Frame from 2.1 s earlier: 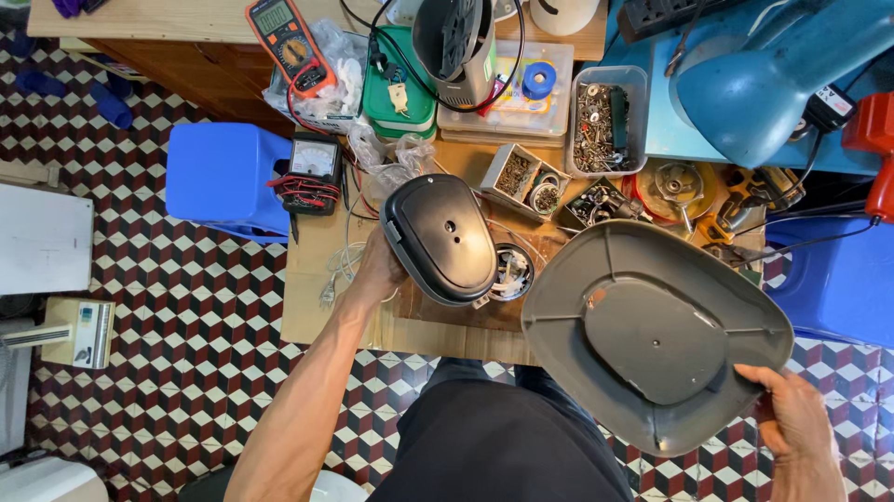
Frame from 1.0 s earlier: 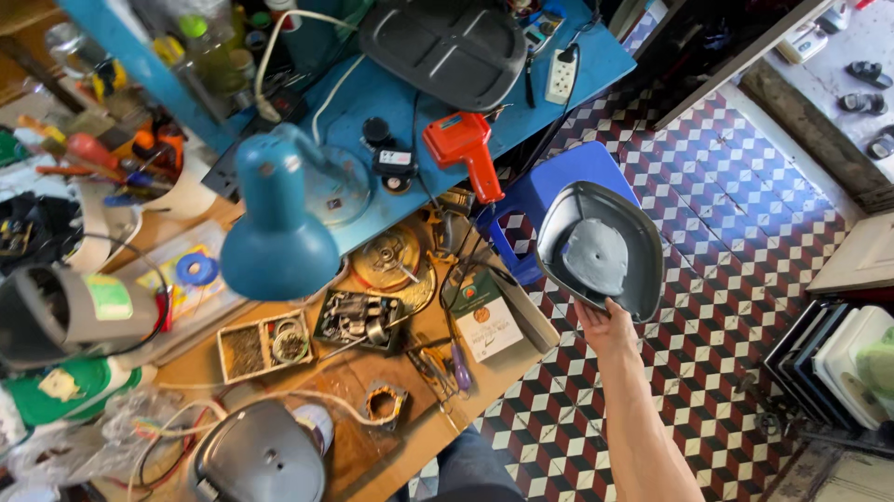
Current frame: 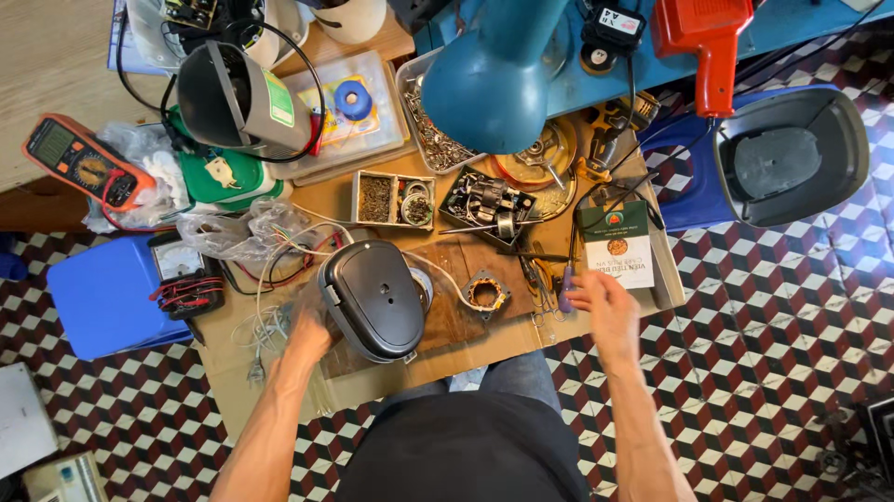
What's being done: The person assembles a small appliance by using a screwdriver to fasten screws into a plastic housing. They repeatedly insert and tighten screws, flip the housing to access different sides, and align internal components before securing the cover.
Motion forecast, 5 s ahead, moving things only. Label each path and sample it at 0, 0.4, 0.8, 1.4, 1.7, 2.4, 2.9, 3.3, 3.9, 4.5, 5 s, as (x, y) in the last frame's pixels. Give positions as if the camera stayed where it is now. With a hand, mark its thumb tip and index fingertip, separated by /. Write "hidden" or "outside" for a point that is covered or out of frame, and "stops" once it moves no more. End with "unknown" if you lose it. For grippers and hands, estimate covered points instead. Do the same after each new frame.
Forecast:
gray fan stand housing with black cover: (372, 300) (336, 326) (362, 316) (334, 333) (345, 351) (350, 359) (355, 358) (360, 348) stops
purple-handled screwdriver: (568, 272) (540, 278) (569, 274) (523, 291) (452, 303) (430, 300) (433, 298) (425, 268) (426, 262) (442, 267) (442, 269)
left hand: (355, 305)/(349, 273) (313, 341)/(282, 301) (382, 351)/(327, 326) (336, 367)/(321, 346) (346, 388)/(331, 362) (356, 396)/(337, 367) (359, 393)/(342, 365) (375, 383)/(349, 359) stops
right hand: (588, 272)/(580, 271) (533, 295)/(540, 298) (556, 296)/(577, 285) (534, 316)/(521, 308) (461, 327)/(444, 302) (431, 324)/(415, 304) (434, 322)/(418, 301) (424, 287)/(423, 280) (423, 284)/(425, 264) (419, 273)/(444, 279) (419, 278)/(437, 274)

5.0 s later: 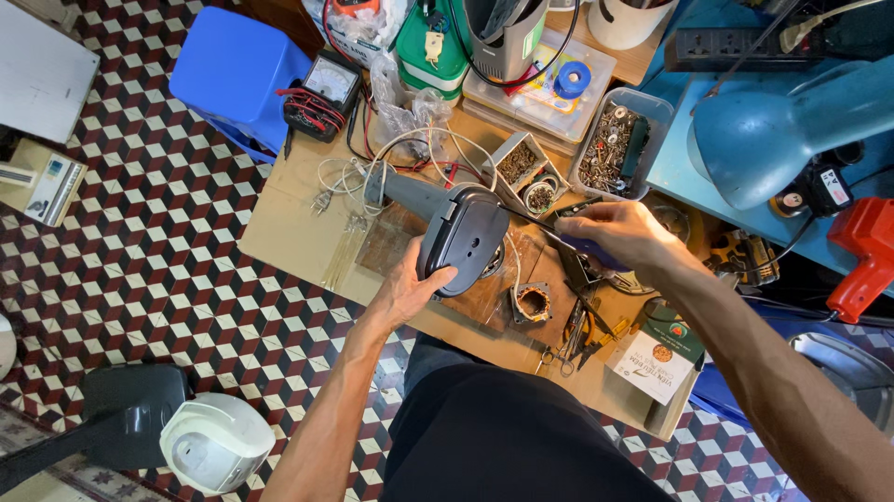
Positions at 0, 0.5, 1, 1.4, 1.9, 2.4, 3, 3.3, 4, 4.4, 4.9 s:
left hand: (452, 271)/(438, 238) (454, 276)/(435, 237) (491, 221)/(497, 187) (492, 224)/(501, 207) (492, 226)/(498, 212) stops
right hand: (562, 224)/(568, 235) (588, 219)/(588, 212) (616, 207)/(617, 218) (590, 237)/(607, 225) (603, 239)/(609, 244) (597, 243)/(604, 245) (578, 238)/(602, 222) (590, 235)/(604, 216) (533, 234)/(556, 252) (545, 234)/(547, 223) (542, 240)/(547, 242)

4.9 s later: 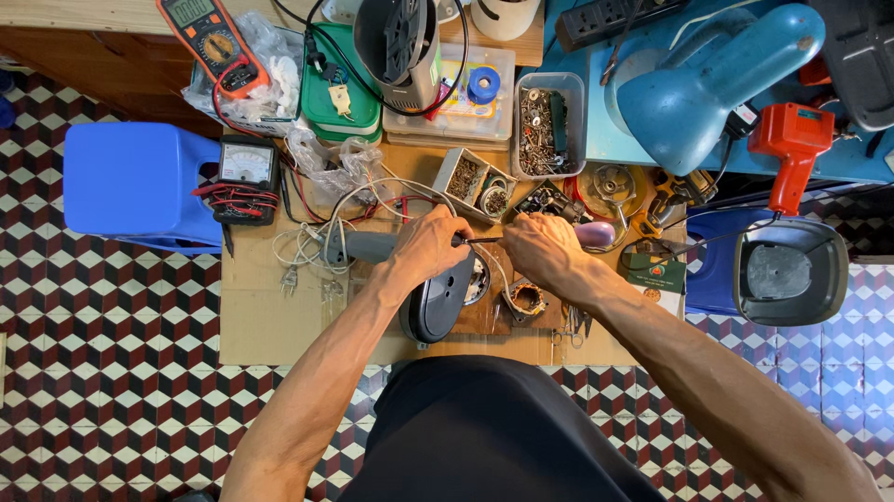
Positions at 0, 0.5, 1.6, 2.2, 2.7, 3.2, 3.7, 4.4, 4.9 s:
gray fan stand housing with black cover: (433, 283) (434, 284) (434, 272) (438, 273) (439, 278) (450, 276) (450, 276) (432, 288) (416, 287)
purple-handled screwdriver: (538, 238) (530, 256) (577, 370) (581, 363) (581, 360) (602, 324) (623, 267) (490, 273) (467, 293)
left hand: (464, 250)/(466, 238) (467, 247)/(467, 232) (466, 240)/(453, 226) (465, 240)/(457, 220) (472, 241)/(462, 225) (602, 294)/(610, 268) (569, 319)/(561, 270) (401, 285)/(402, 270) (389, 282)/(409, 286)
right hand: (517, 243)/(521, 242) (501, 250)/(512, 243) (575, 344)/(556, 349) (579, 341)/(560, 347) (577, 333)/(558, 338) (600, 296)/(589, 298) (612, 248)/(614, 245) (465, 275)/(469, 264) (438, 291)/(449, 287)

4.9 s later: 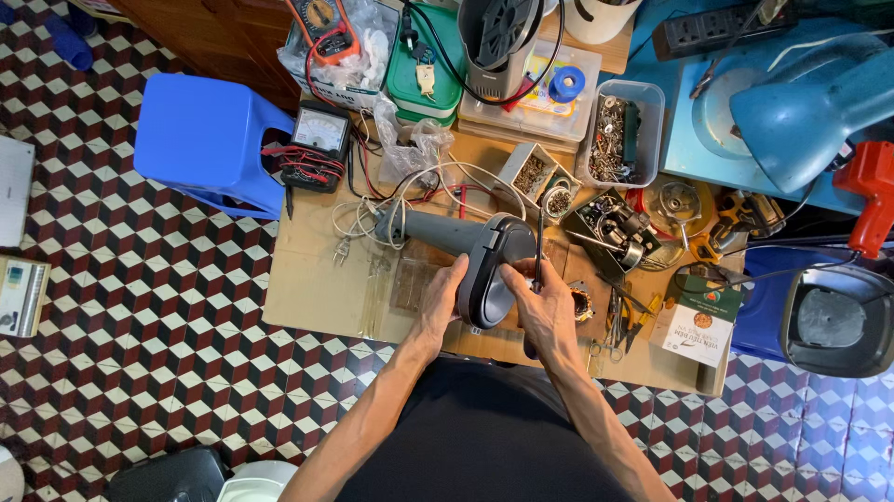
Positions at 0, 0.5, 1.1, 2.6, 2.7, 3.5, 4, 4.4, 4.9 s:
gray fan stand housing with black cover: (489, 265) (492, 265) (499, 262) (511, 260) stops
purple-handled screwdriver: (538, 279) (538, 308) (516, 327) (530, 324) (530, 328) (570, 294) (589, 274) (573, 286) (564, 312)
left hand: (460, 257)/(471, 267) (469, 256)/(502, 273) (476, 256)/(506, 263) (470, 240)/(507, 264) (472, 242)/(509, 265) (479, 246)/(511, 267) (476, 254)/(501, 269) (479, 251)/(503, 264) (480, 252)/(509, 266)
right hand: (511, 272)/(518, 272) (514, 299)/(522, 294) (473, 291)/(524, 275) (527, 328)/(524, 312) (531, 327)/(529, 315) (546, 297)/(553, 294) (552, 287)/(562, 285) (558, 288)/(554, 281) (554, 303)/(546, 298)

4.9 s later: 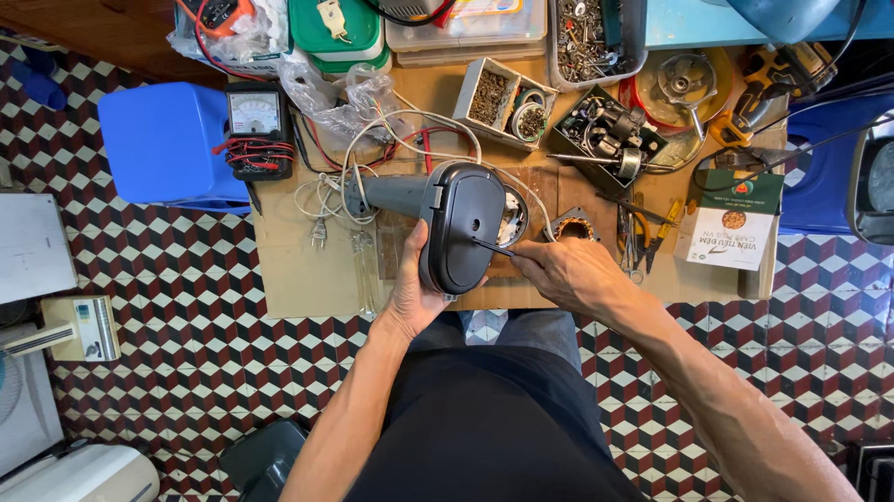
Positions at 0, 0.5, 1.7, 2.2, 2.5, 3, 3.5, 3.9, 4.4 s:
purple-handled screwdriver: (538, 264) (514, 275) (470, 210) (575, 291) (643, 280) (671, 189) (680, 214) stops
long dark metal tweezers: hidden hidden hidden hidden hidden hidden hidden (537, 256) (472, 269)
right hand: (519, 258)/(516, 251) (502, 268)/(499, 264) (430, 249)/(467, 162) (542, 281)/(551, 256) (625, 269)/(634, 259) (663, 200)/(680, 177) (637, 216)/(646, 211) (512, 251)/(510, 236) (442, 268)/(440, 257)

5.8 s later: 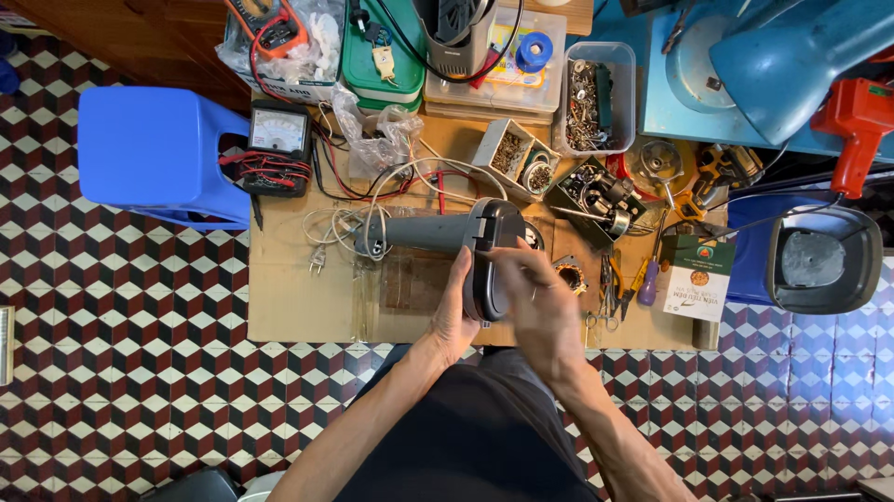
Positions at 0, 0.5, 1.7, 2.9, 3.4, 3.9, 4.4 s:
gray fan stand housing with black cover: (486, 255) (487, 254) (429, 258) (412, 258) (419, 259) (451, 234) (470, 240)
long dark metal tweezers: (528, 273) (509, 191) (578, 218) (495, 234) (552, 238) (577, 256) (581, 272)
left hand: (460, 260)/(494, 261) (463, 252)/(497, 251) (371, 264)/(442, 242) (351, 290)/(420, 244) (368, 281)/(428, 240) (411, 243)/(444, 220) (430, 249)/(459, 229)
right hand: (506, 269)/(502, 255) (502, 203)/(507, 192) (571, 218)/(564, 218) (498, 242)/(483, 260) (561, 243)/(556, 246) (591, 263)/(586, 254) (615, 265)/(636, 256)

